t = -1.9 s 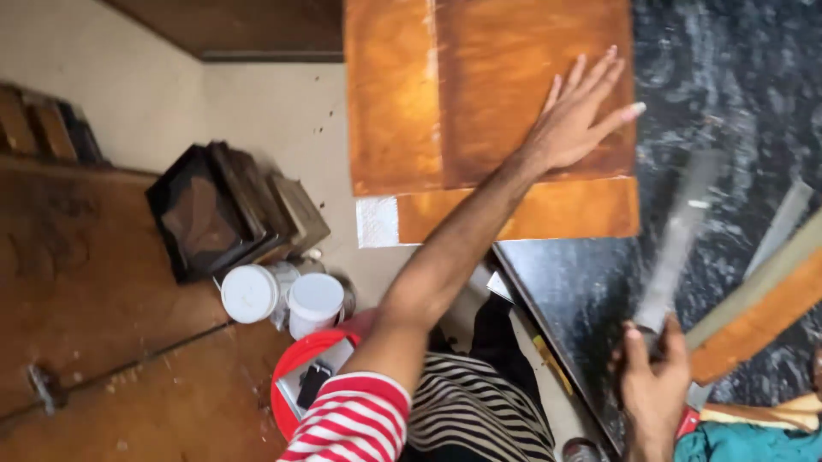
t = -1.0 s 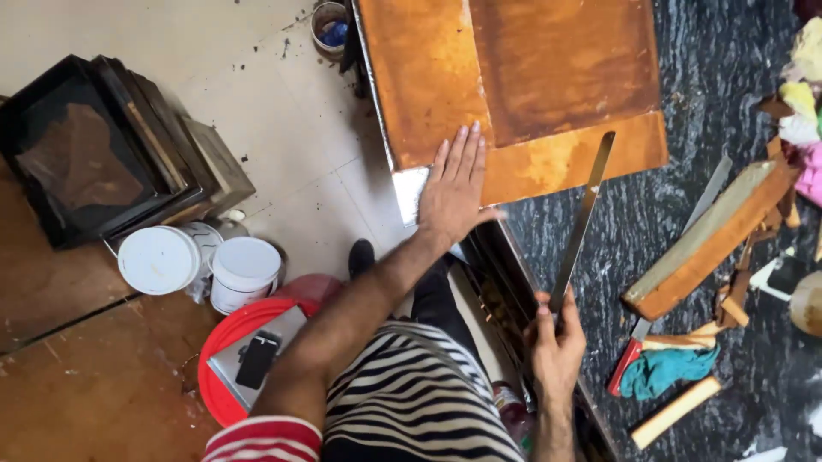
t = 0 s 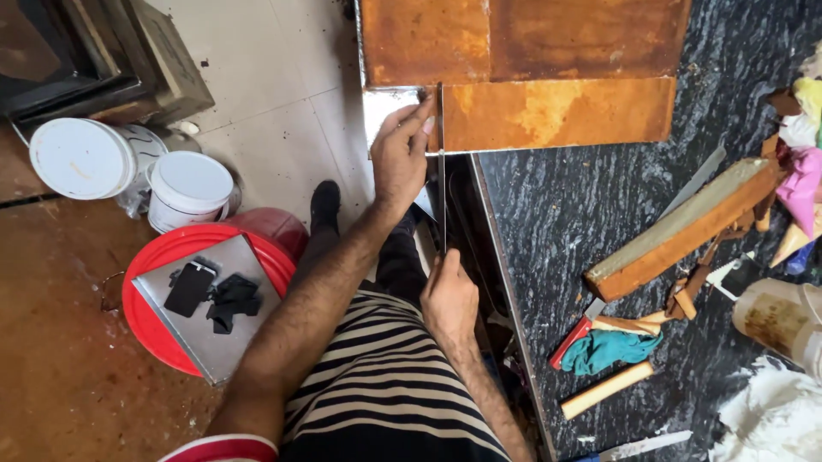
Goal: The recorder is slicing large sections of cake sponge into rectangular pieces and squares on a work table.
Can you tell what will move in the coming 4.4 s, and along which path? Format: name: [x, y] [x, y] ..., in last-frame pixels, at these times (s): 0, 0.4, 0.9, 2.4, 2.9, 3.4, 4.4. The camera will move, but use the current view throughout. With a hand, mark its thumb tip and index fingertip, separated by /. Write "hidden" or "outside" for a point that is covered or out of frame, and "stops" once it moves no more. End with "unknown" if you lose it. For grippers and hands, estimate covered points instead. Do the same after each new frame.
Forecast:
long knife with brown wooden handle: [442, 193] [440, 191] [434, 187] [428, 175] [547, 244] [702, 286] [494, 298]
icing spatula with blue handle: [636, 448] [636, 448] [636, 448] [636, 448] [636, 448] [636, 448] outside
small rectangular sponge slice: hidden hidden hidden [417, 112] [446, 103] [457, 174] [751, 434]
left hand: [429, 123]/[429, 99] [424, 121]/[425, 98] [421, 122]/[425, 96] [418, 115]/[417, 87] [430, 110]/[417, 86] [442, 181]/[440, 152] [763, 428]/[752, 410]
right hand: [437, 258]/[445, 264] [435, 258]/[443, 263] [431, 256]/[438, 261] [429, 250]/[434, 245] [519, 308]/[520, 310] [646, 337]/[661, 329] outside

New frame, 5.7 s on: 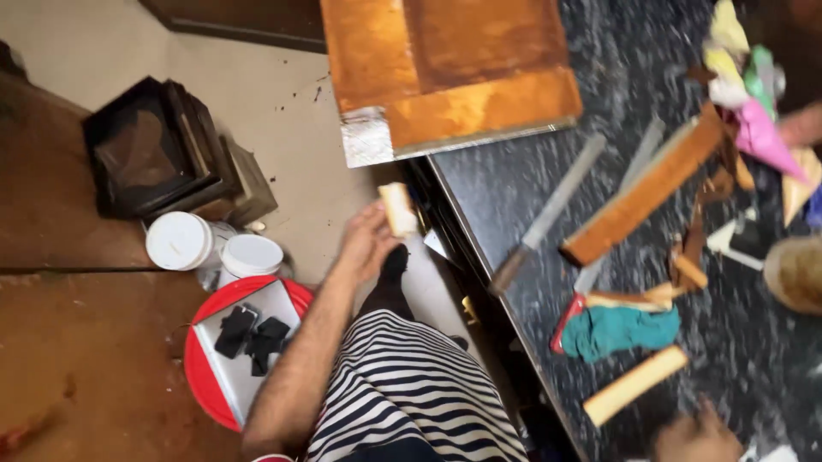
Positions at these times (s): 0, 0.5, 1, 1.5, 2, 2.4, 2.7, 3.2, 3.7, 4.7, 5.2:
large sponge cake on silver board: [447, 45] [447, 45] [447, 45] [447, 45] [447, 45] [447, 45] [447, 45] [425, 49] [432, 45] [436, 48] [464, 64]
long knife with brown wooden handle: [550, 212] [550, 212] [550, 212] [550, 212] [550, 212] [550, 212] [550, 212] [550, 212] [550, 212] [534, 209] [593, 295]
small rectangular sponge slice: [398, 209] [352, 169] [358, 168] [366, 166] [365, 159] [364, 156] [365, 153] hidden hidden hidden hidden
left hand: [383, 204]/[399, 198] [347, 166]/[348, 164] [354, 180]/[355, 160] [361, 192]/[356, 156] [367, 188]/[361, 148] [362, 177]/[354, 146] [363, 186]/[352, 150] [386, 157]/[384, 96] [302, 115]/[312, 119] [345, 113]/[370, 120] [394, 185]/[396, 186]
right hand: [648, 369]/[668, 361] [370, 177]/[358, 169] [382, 170]/[370, 163] [377, 171]/[364, 162] [385, 169]/[363, 158] [384, 175]/[373, 140] [367, 173]/[362, 131] [466, 182]/[478, 147] [496, 192]/[510, 169] [485, 252]/[523, 237] [543, 321]/[564, 322]

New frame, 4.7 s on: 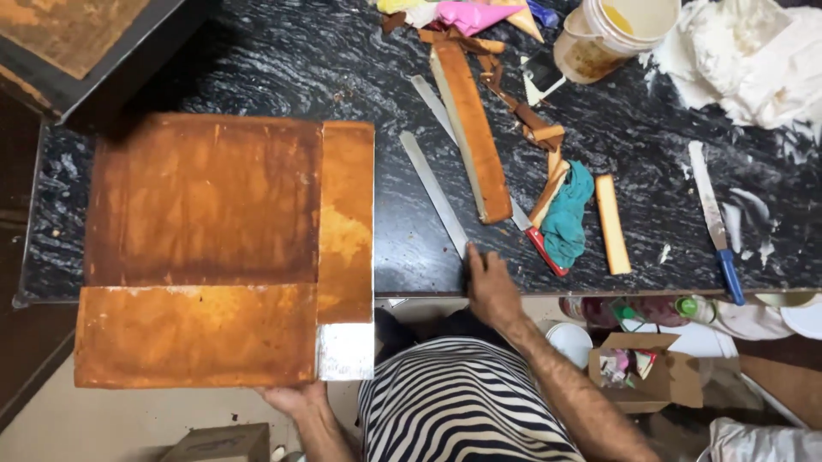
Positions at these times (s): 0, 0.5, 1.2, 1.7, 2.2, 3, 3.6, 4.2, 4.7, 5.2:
large sponge cake on silver board: [229, 250] [266, 227] stops
long knife with brown wooden handle: [444, 212] [555, 202] [587, 178] [587, 178] [583, 171] [509, 177] [487, 184] [490, 183] [502, 187] [499, 195]
long thick sponge cake strip: [471, 131] [471, 131] [482, 155] [494, 223] [478, 197] [471, 202] [471, 203] [463, 209] [469, 212] [475, 214]
long knife with red handle: [501, 193] [501, 193] [501, 179] [491, 176] [525, 187] stops
left hand: [248, 372]/[263, 335] [366, 358]/[363, 350] [493, 182]/[451, 149] [509, 233]/[465, 211] [495, 211]/[447, 189] [458, 141]/[445, 117] [454, 136]/[449, 130] [445, 142]/[437, 154] unknown
right hand: [472, 287]/[474, 243] [562, 266]/[569, 245] [554, 231]/[538, 213] [555, 228]/[536, 211] [594, 230]/[601, 205] [529, 242]/[536, 233] [512, 242]/[524, 240] [501, 221]/[514, 222] [516, 226]/[525, 222] [511, 233]/[524, 233]

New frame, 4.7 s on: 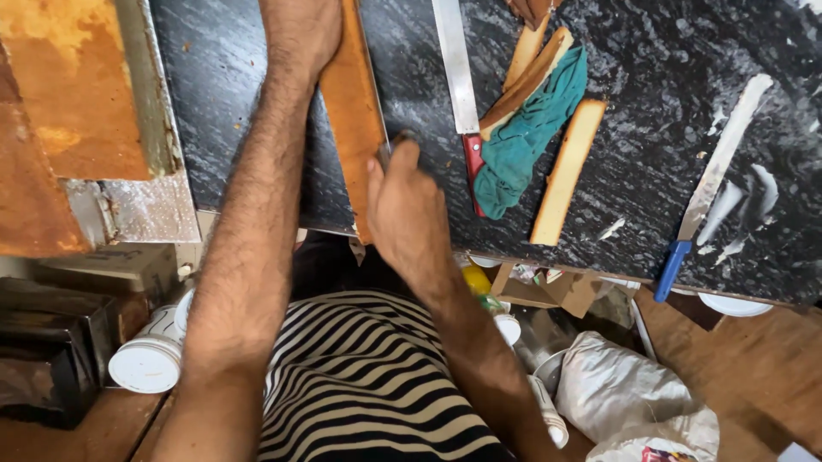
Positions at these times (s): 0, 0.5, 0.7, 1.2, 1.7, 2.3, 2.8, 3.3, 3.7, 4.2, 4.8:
long knife with brown wooden handle: [374, 83] [378, 95] [382, 108] [379, 139] [388, 160] [386, 174] [480, 130] [499, 162] [504, 218] [474, 243] [473, 214]
long thick sponge cake strip: [351, 104] [358, 111] [364, 108] [360, 129] [372, 150] [354, 121] [329, 94] [298, 194] [334, 166] [337, 159] [338, 171]
long thin cake crust trimming: hidden hidden hidden hidden hidden [385, 98] [453, 20] outside stops
right hand: [370, 160]/[398, 155] [372, 165]/[400, 169] [374, 168]/[401, 165] [378, 215]/[402, 217] [390, 242]/[411, 244] [409, 293]/[426, 284] [485, 233]/[502, 235] [498, 241]/[518, 237] [458, 313]/[472, 309] [434, 338]/[452, 334] [434, 304]/[449, 306]

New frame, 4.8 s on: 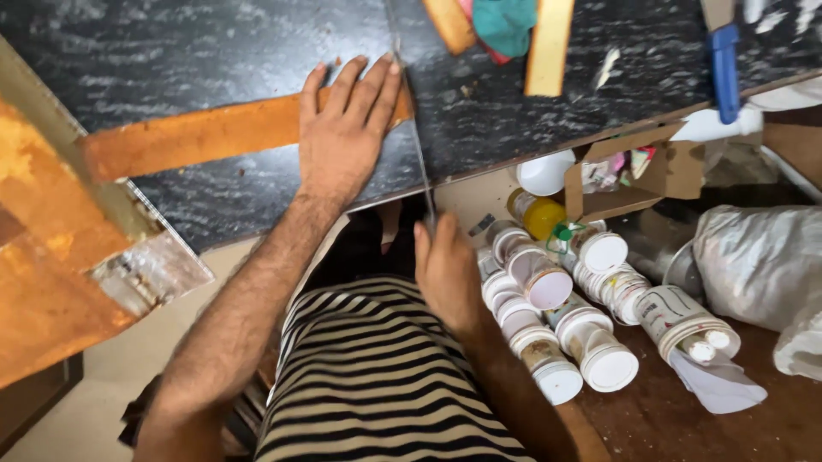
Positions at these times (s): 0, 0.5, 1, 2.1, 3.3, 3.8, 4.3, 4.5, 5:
long knife with brown wooden handle: [414, 122] [417, 145] outside [282, 138] [325, 33] [40, 342] [36, 315] [47, 316] [55, 325]
long thick sponge cake strip: [250, 128] [243, 123] [243, 132] [194, 248] [205, 229] [218, 239] [206, 237] stops
small cake end piece: hidden [415, 87] [453, 52] stops
left hand: [387, 113]/[394, 62] [387, 113]/[387, 55] [372, 249]/[352, 192] [150, 295]/[142, 275] [182, 287]/[95, 264] [185, 282]/[135, 249] [158, 291]/[144, 267] [158, 287]/[144, 262] [155, 285]/[142, 263]
right hand: [419, 229]/[438, 226] [430, 240]/[448, 231] [375, 118]/[345, 62] [207, 267]/[176, 236] [446, 140]/[456, 96] [242, 341]/[264, 302] [214, 344]/[233, 330] [220, 345]/[239, 328] [211, 331]/[232, 316]

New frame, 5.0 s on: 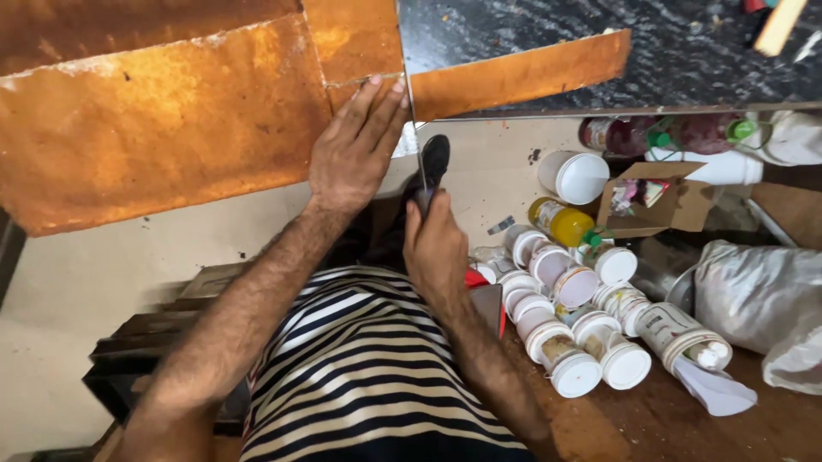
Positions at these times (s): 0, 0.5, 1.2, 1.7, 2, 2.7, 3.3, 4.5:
long knife with brown wooden handle: [411, 103] [407, 107] outside outside outside outside outside [371, 56]
long thick sponge cake strip: [495, 81] [492, 76] [521, 59] [481, 103] [459, 79] [434, 73] [441, 70] [452, 55]
left hand: [392, 130]/[405, 97] [389, 128]/[401, 93] [300, 170]/[278, 147] [272, 200]/[248, 155] [321, 190]/[322, 173] [376, 115]/[377, 67] [394, 134]/[388, 73] [381, 99]/[381, 45]
right hand: [411, 203]/[434, 193] [405, 197]/[426, 187] [484, 100]/outside [483, 138]/[453, 76] [445, 102]/[424, 49] [476, 72]/outside [536, 120]/[540, 118] [416, 176]/[431, 149]

